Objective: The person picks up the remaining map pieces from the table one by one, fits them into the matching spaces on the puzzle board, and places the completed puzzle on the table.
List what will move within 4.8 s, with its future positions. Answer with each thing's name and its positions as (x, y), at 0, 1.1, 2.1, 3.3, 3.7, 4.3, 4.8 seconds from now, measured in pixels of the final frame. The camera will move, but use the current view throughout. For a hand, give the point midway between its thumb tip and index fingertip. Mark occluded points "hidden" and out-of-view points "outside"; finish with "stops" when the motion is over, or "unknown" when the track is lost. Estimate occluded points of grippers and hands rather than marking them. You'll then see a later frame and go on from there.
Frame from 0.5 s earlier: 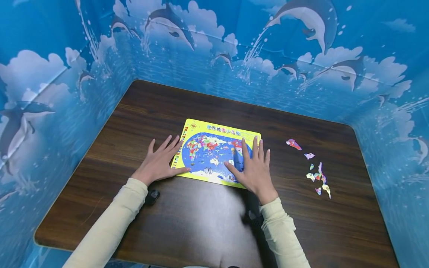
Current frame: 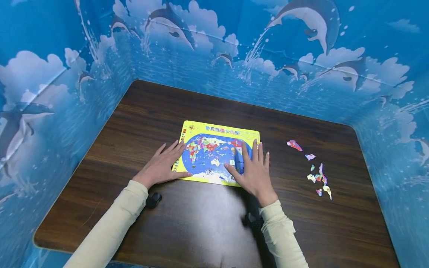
tiny pink map piece: (289, 143) (289, 143) hidden (290, 143) (292, 143) (279, 139) (238, 141)
right hand: (230, 154) (237, 152) (275, 143) (286, 144) (286, 145) (273, 138) (235, 140)

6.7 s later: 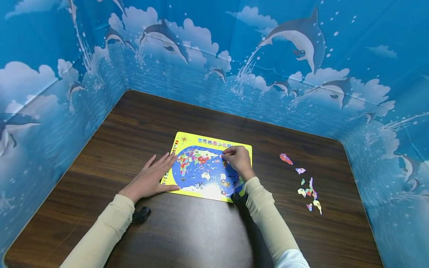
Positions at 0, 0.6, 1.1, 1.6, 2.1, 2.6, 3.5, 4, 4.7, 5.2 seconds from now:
red map piece: (286, 159) (285, 158) (284, 158) (281, 157) (260, 150) (235, 157) (231, 158) stops
right hand: (217, 155) (269, 152) (280, 159) (278, 161) (257, 151) (234, 157) (231, 158) (230, 161) stops

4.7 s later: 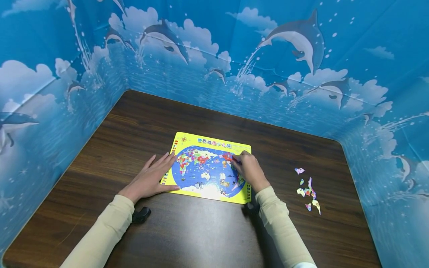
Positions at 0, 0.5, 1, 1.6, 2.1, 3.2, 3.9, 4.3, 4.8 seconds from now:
pale lilac triangular map piece: (300, 170) (300, 170) (300, 170) (300, 170) (294, 172) (269, 162) (243, 164) (238, 163) (237, 162)
right hand: (227, 159) (226, 160) (227, 160) (269, 158) (292, 172) (268, 162) (242, 163) (234, 162) (233, 162)

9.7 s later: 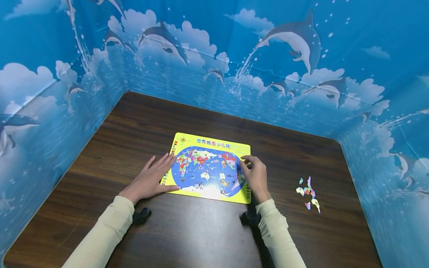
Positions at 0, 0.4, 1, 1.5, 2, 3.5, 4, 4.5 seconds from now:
small green map piece: (301, 180) (301, 180) (301, 181) (300, 180) (299, 172) (234, 167) stops
right hand: (236, 160) (271, 170) (299, 181) (299, 181) (295, 172) (231, 167) (230, 167) (228, 167)

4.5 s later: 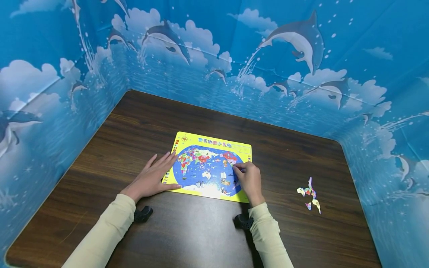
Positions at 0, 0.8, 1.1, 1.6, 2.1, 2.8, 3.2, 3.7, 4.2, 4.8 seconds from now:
long purple map piece: (310, 184) (310, 182) (308, 181) (307, 181) (308, 180) (310, 183) (313, 184) (314, 185) (298, 176) (276, 167)
right hand: (229, 166) (306, 184) (306, 185) (305, 185) (304, 189) (305, 187) (304, 184) (310, 184) (295, 177) (269, 168)

